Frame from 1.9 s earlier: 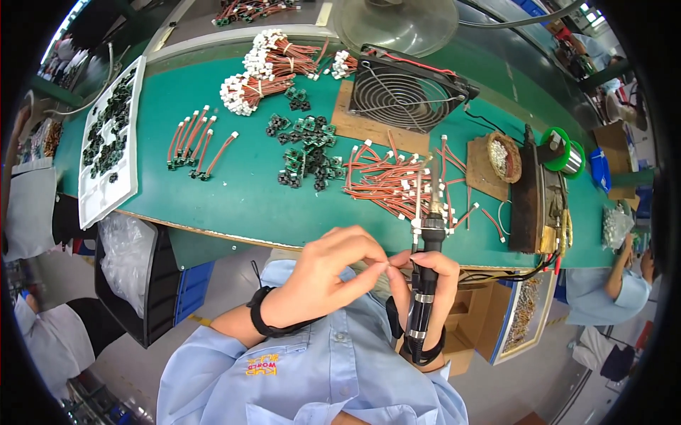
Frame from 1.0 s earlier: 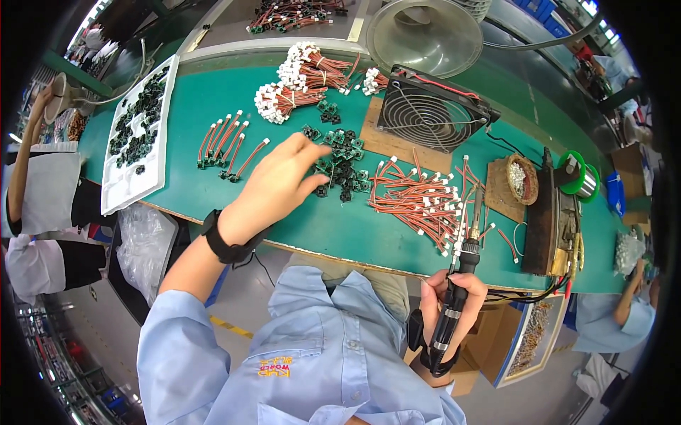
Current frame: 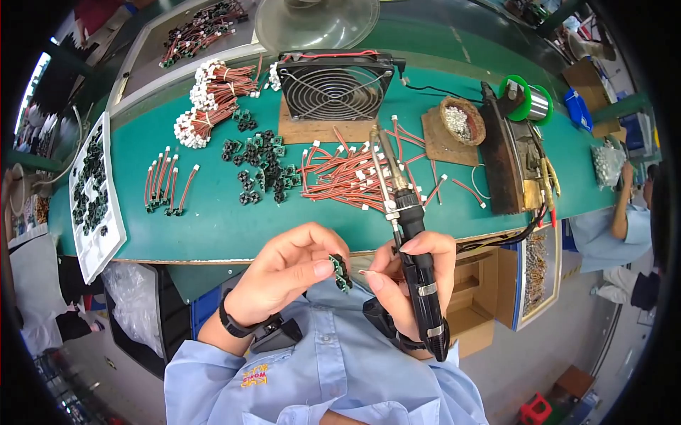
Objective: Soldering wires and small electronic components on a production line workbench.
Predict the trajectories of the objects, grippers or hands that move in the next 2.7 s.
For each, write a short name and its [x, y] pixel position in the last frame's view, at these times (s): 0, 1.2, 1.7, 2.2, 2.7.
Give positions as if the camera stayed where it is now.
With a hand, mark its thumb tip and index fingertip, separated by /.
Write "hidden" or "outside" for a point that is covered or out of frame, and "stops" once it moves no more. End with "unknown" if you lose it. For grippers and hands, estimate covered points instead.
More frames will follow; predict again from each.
black soldering iron with solder feeder: [410, 218] [379, 223] [378, 219] stops
small green circuit board: [340, 272] [327, 278] [330, 278] stops
red-black wire with white connector: [370, 273] [353, 284] [359, 282] [364, 280] [366, 280]
right hand: [364, 282]/[408, 244] [340, 289]/[367, 257] [340, 285]/[373, 251] stops

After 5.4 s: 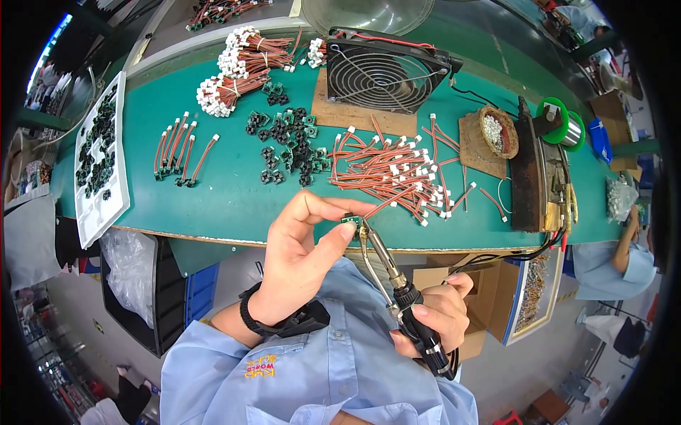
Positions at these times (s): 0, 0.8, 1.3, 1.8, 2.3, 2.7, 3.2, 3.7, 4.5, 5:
black soldering iron with solder feeder: [406, 297] [406, 300] [405, 302] [493, 240] [472, 197] [463, 171] [462, 227] [437, 230] [451, 225] [426, 231]
small green circuit board: [354, 225] [353, 223] [347, 222] [341, 221] [299, 226] [308, 237] [362, 257] stops
red-black wire with white connector: [389, 202] [391, 203] [389, 200] [387, 198] [338, 199] [345, 208] hidden hidden [402, 245] [390, 257]
red-black wire with white connector: hidden hidden hidden hidden hidden hidden [408, 255] [392, 268] [412, 273] [394, 288]

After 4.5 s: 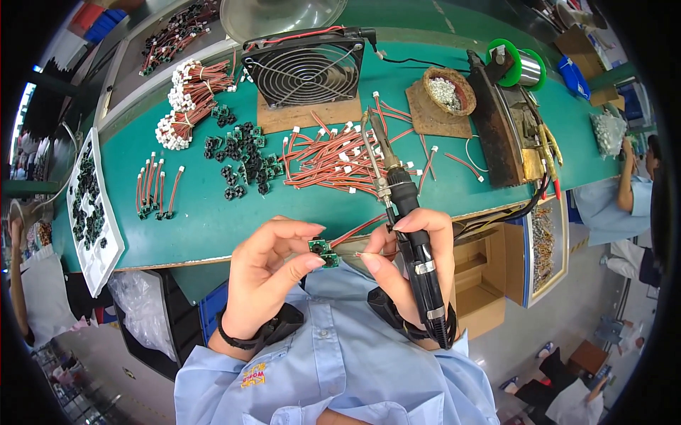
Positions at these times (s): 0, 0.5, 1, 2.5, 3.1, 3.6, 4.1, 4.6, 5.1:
black soldering iron with solder feeder: [403, 198] [371, 209] [365, 208] [364, 204] [360, 204] [395, 194] [403, 259] [376, 281] [377, 280]
small green circuit board: [323, 253] [315, 254] [313, 252] [316, 251] [320, 252] [310, 248] [278, 211] [282, 213] [285, 213]
red-black wire with white connector: [358, 229] [344, 243] [343, 240] [345, 239] [340, 247] [347, 215] [292, 181] [295, 185] [297, 185]
red-black wire with white connector: [372, 255] [350, 274] [345, 271] [350, 268] [352, 269] [352, 255] [320, 197] stops
left hand: [319, 258]/[315, 230] [301, 249]/[322, 227] [295, 245]/[321, 224] [300, 249]/[313, 227] [306, 252]/[320, 233] [303, 251]/[305, 230] [278, 214]/[273, 200] [287, 218]/[275, 208] [287, 218]/[277, 208]
right hand: [363, 263]/[400, 224] [329, 276]/[357, 251] [326, 277]/[349, 251] [333, 274]/[352, 243] [339, 275]/[351, 240] [337, 268]/[371, 227] [373, 308]/[402, 266] [370, 320]/[385, 289] [371, 318]/[385, 287]

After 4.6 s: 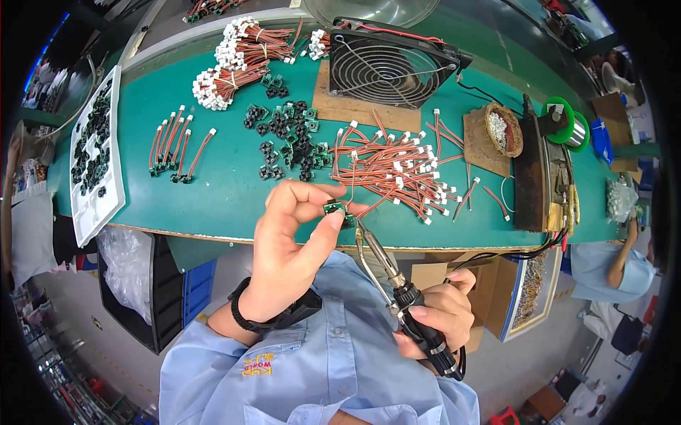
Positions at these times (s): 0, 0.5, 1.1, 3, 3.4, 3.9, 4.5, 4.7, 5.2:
black soldering iron with solder feeder: [408, 297] [408, 296] [404, 296] [475, 200] [496, 215] [465, 204] [415, 220] [415, 219] [433, 222]
small green circuit board: [339, 214] [341, 213] [339, 214] [183, 175] stops
small green circuit board: hidden hidden hidden [307, 172] [304, 171] [335, 255] hidden hidden hidden
red-black wire with white connector: hidden hidden hidden hidden hidden [417, 232] [383, 253] [382, 253] [396, 270]
left hand: [335, 217]/[326, 204] [335, 217]/[326, 203] [334, 217]/[326, 204] [227, 189]/[222, 170] [298, 186]/[297, 170] [324, 251]/[338, 227] [356, 270]/[369, 260] [356, 268]/[368, 260] [358, 271]/[368, 269]
right hand: [392, 333]/[416, 307] [392, 331]/[416, 305] [386, 331]/[413, 306] [465, 225]/[468, 209] [460, 220]/[475, 224] [414, 246]/[461, 225] [384, 268]/[402, 250] [384, 266]/[402, 248] [383, 271]/[424, 256]

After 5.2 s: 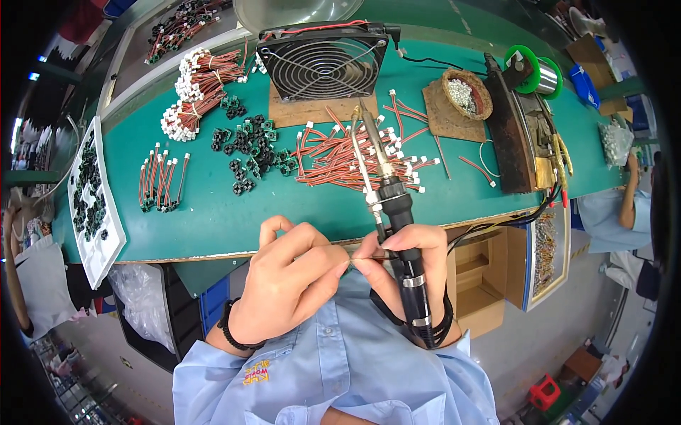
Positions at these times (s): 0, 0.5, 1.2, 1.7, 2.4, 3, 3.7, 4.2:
black soldering iron with solder feeder: [396, 203] [405, 189] [390, 196] [383, 204] [380, 205] [378, 201] [421, 192] [385, 288]
small green circuit board: hidden [335, 265] [326, 267] [328, 268] [330, 269] [331, 269] [325, 259] [300, 224]
red-black wire with white connector: [368, 258] [386, 251] [370, 266] [364, 270] [364, 271] [364, 266] [365, 241] [328, 199]
left hand: [332, 265]/[339, 262] [334, 265]/[328, 255] [316, 261]/[331, 240] [312, 258]/[332, 242] [316, 259]/[333, 246] [322, 261]/[322, 246] [319, 255]/[314, 240] [299, 227]/[284, 217]
right hand: [356, 261]/[390, 239] [367, 256]/[405, 220] [347, 273]/[391, 235] [341, 277]/[373, 245] [341, 281]/[368, 248] [347, 271]/[377, 241] [377, 258]/[414, 221] [375, 317]/[385, 301]

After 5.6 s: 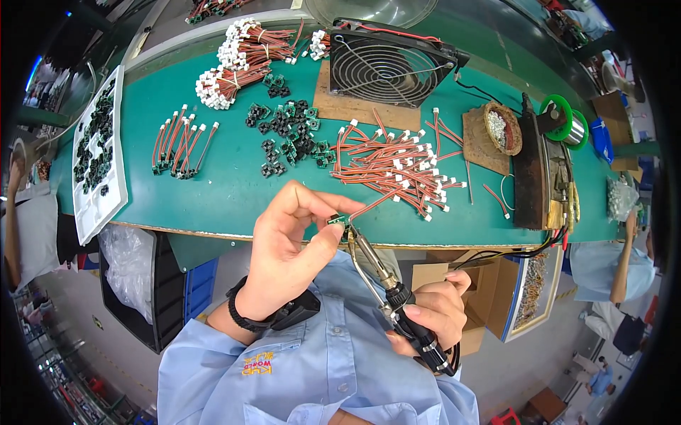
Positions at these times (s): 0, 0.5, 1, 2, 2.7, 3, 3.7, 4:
black soldering iron with solder feeder: [399, 297] [464, 274] [448, 194] [508, 217] [466, 215] [458, 213] [456, 213] [453, 222]
small green circuit board: [339, 223] [339, 226] [292, 212] hidden [382, 311] [381, 301] [374, 258] [371, 244]
red-black wire with white connector: [373, 204] [378, 206] [326, 181] hidden [384, 328] [387, 318] [399, 267] [404, 243]
red-black wire with white connector: hidden hidden hidden [421, 253] [405, 274] [405, 272] [417, 270] [420, 281]
left hand: [339, 230]/[326, 215] [328, 223]/[320, 212] [283, 213]/[273, 204] [384, 254]/[393, 243] [395, 295]/[406, 293] [386, 285]/[398, 278] [366, 254]/[371, 236] [362, 237]/[363, 222]
right hand: [385, 325]/[403, 309] [429, 291]/[470, 275] [422, 207]/[434, 194] [446, 259]/[498, 237] [435, 272]/[470, 233] [417, 289]/[457, 238] [403, 273]/[448, 242] [406, 273]/[444, 256]

